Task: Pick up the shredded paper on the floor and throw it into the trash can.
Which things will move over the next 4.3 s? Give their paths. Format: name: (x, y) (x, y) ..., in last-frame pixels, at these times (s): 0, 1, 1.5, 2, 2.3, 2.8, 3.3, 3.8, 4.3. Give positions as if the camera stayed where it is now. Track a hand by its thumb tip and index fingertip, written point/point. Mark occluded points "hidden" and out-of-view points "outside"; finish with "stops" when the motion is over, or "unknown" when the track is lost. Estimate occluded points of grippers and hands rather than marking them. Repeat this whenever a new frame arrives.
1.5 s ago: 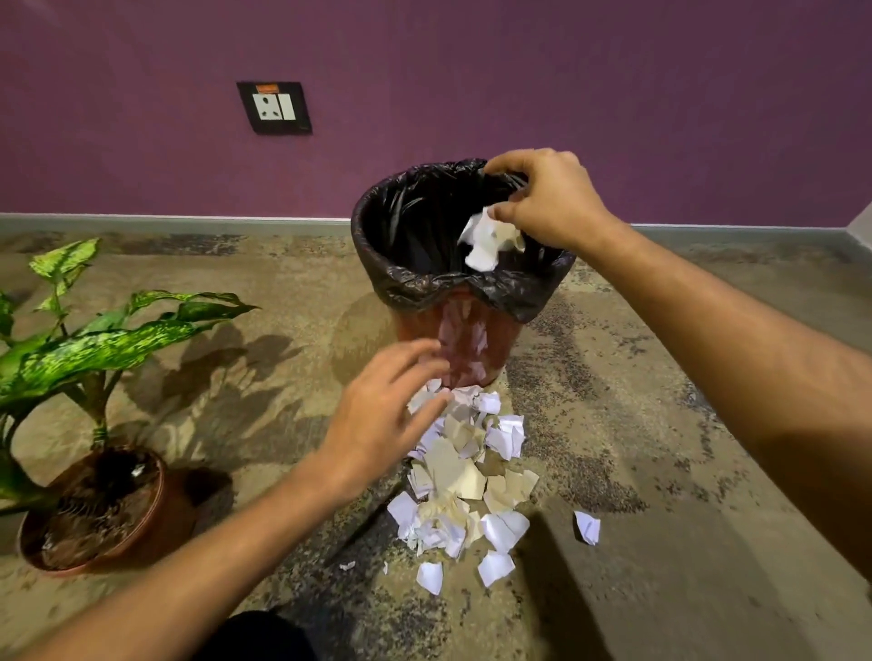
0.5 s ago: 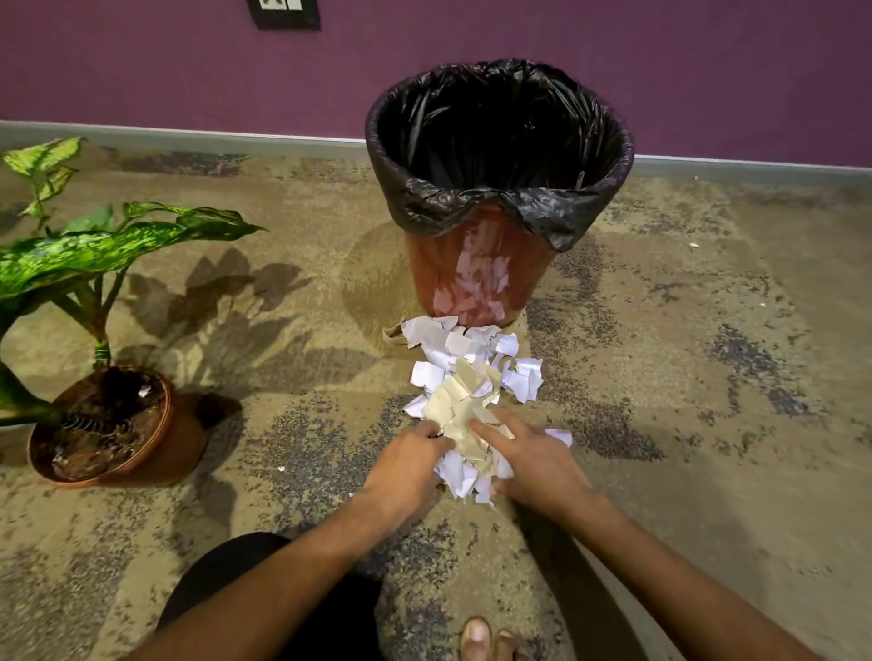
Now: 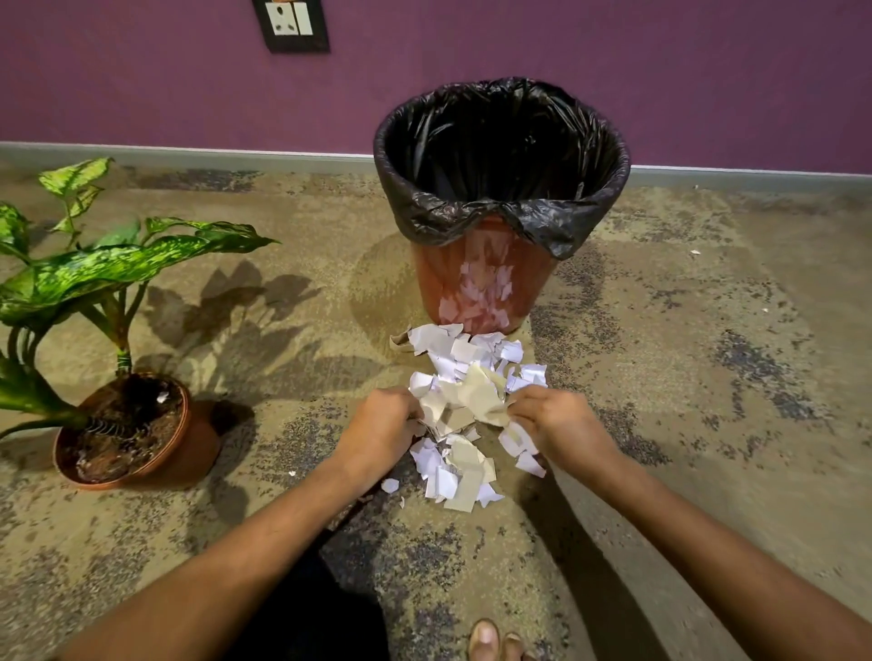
bunch of cream paper scraps: (431, 409) (465, 119) hidden hidden hidden hidden hidden hidden hidden
bunch of cream and white paper scraps: hidden hidden hidden hidden (441, 476) (429, 444) (451, 199) hidden hidden
bunch of torn paper scraps: hidden hidden hidden hidden (468, 445) (510, 379) (506, 151) hidden hidden
left hand: (413, 417)/(419, 416) (434, 130)/(450, 121) (427, 303)/(439, 275) (463, 512)/(433, 420) (444, 495)/(446, 451) (419, 452)/(428, 415) (446, 213)/(448, 166) (464, 156)/(454, 62) (406, 509)/(383, 443)
right hand: (518, 418)/(510, 417) (540, 130)/(518, 124) (536, 358)/(533, 354) (474, 508)/(466, 426) (482, 469)/(456, 449) (525, 370)/(512, 358) (541, 136)/(506, 115) (547, 261)/(522, 253) (490, 514)/(477, 419)

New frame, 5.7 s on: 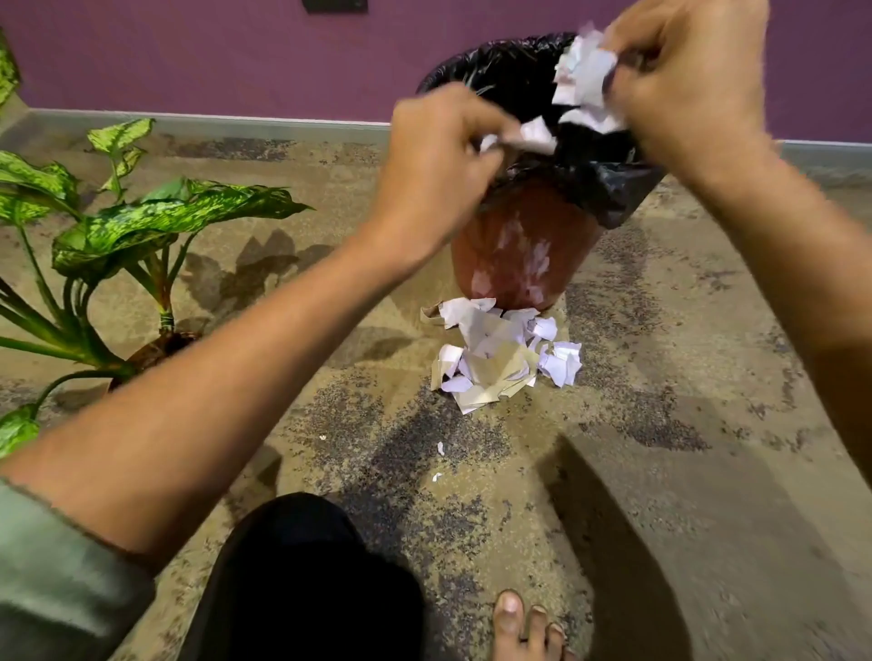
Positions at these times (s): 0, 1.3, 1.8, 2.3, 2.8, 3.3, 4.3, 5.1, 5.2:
small white paper strip: hidden (451, 421) (448, 427) (485, 201) hidden hidden hidden hidden hidden
bunch of cream paper scraps: hidden hidden hidden hidden hidden (499, 366) (489, 374) (541, 134) (552, 103)
bunch of torn paper scraps: hidden hidden hidden hidden hidden hidden (457, 367) (495, 206) (513, 156)
left hand: (504, 141)/(519, 129) (314, 430)/(316, 427) (297, 437)/(303, 433) (396, 288)/(405, 288) (466, 240)/(491, 225) (427, 479)/(427, 469) (452, 393)/(456, 394) (486, 163)/(489, 171) (508, 107)/(509, 121)
right hand: (610, 71)/(592, 82) (461, 419)/(456, 418) (469, 421)/(457, 414) (509, 187)/(508, 194) (530, 262)/(509, 255) (446, 465)/(435, 442) (512, 388)/(506, 391) (567, 111)/(564, 116) (588, 63)/(574, 77)

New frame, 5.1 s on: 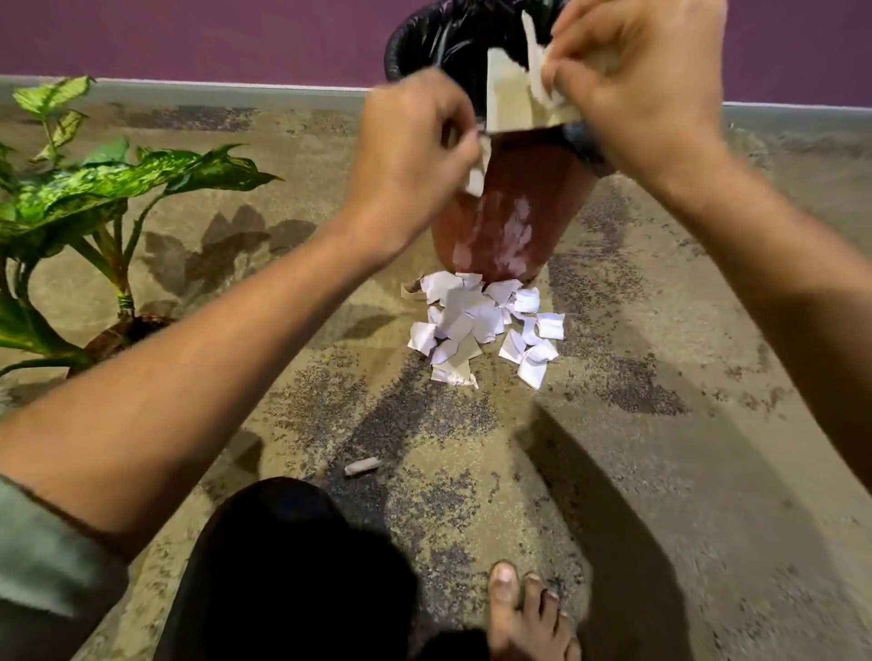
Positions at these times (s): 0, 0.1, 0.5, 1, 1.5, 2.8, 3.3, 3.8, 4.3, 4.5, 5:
bunch of cream paper scraps: (525, 84) (536, 50) (598, 24) hidden hidden hidden hidden hidden hidden hidden hidden
bunch of torn paper scraps: (477, 166) (495, 110) (510, 38) hidden hidden hidden hidden hidden hidden hidden hidden
bunch of white paper scraps: hidden hidden hidden hidden hidden (518, 349) (517, 348) (556, 141) (564, 65) hidden hidden
bunch of torn paper scraps: hidden hidden hidden hidden hidden hidden (426, 366) (465, 245) (497, 43) (449, 67) hidden
left hand: (467, 118)/(469, 128) (488, 53)/(490, 71) (406, 63)/(438, 50) (490, 53)/(494, 60) (466, 187)/(473, 105) (399, 394)/(418, 369) (420, 384)/(436, 373) (454, 240)/(454, 234) (492, 47)/(491, 20) (474, 56)/(472, 21) (434, 379)/(432, 326)
right hand: (553, 56)/(548, 64) (575, 1)/(559, 18) (526, 519)/(528, 520) (528, 72)/(542, 95) (607, 28)/(584, 26) (521, 367)/(506, 340) (517, 364)/(517, 367) (568, 147)/(568, 149) (600, 34)/(591, 21) (629, 37)/(616, 30) (519, 358)/(519, 313)

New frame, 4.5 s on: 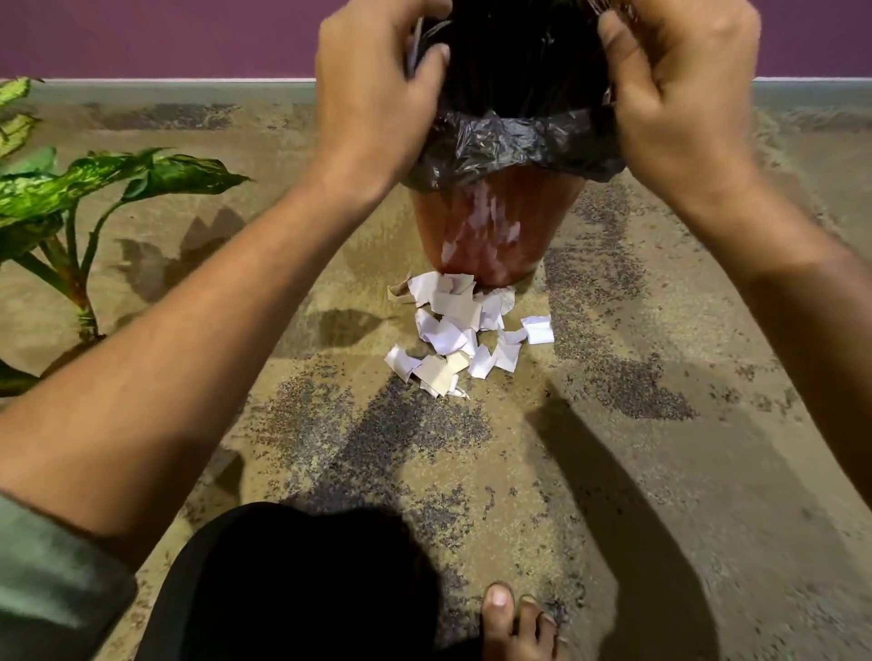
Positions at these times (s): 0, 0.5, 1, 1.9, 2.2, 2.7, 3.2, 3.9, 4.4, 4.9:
bunch of white paper scraps: hidden (499, 351) (452, 348) (480, 109) (511, 94) (554, 73) hidden hidden hidden hidden
bunch of cream and white paper scraps: hidden (426, 369) (422, 359) (394, 286) (406, 139) (474, 82) hidden hidden hidden hidden
bunch of white paper scraps: hidden hidden hidden (452, 319) (452, 319) (452, 319) (452, 319) (442, 322) (466, 344) (538, 137)
bunch of torn paper scraps: hidden hidden hidden hidden hidden hidden hidden (425, 303) (407, 347) (415, 282)
left hand: (441, 33)/outside (422, 389)/(418, 333) (418, 386)/(429, 367) (371, 291)/(375, 271) (352, 134)/(361, 112) (458, 61)/(461, 26) (368, 279)/(377, 241) (420, 332)/(430, 295) (393, 345)/(403, 337) (396, 278)/(409, 270)
right hand: (618, 2)/outside (513, 364)/(512, 316) (466, 367)/(440, 338) (528, 80)/(507, 80) unknown

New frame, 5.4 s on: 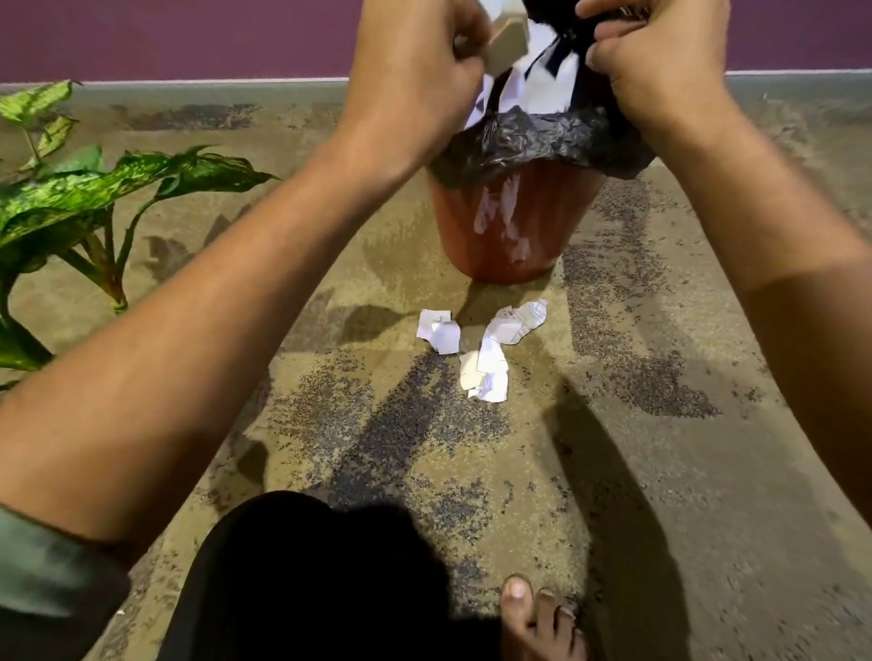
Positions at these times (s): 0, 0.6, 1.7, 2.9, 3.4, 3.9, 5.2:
bunch of torn paper scraps: (499, 48) (472, 73) hidden hidden hidden hidden hidden
folded white paper scraps: (439, 331) (439, 331) (439, 331) (429, 234) hidden hidden hidden
crumpled printed paper scraps: (516, 322) (516, 322) (516, 322) (516, 322) (516, 322) hidden (517, 288)
left hand: (463, 57)/(488, 49) (451, 60)/(489, 29) (351, 215)/(354, 174) (409, 241)/(421, 208) unknown
right hand: (605, 39)/(591, 16) (544, 237)/(517, 237) (485, 398)/(469, 365) unknown

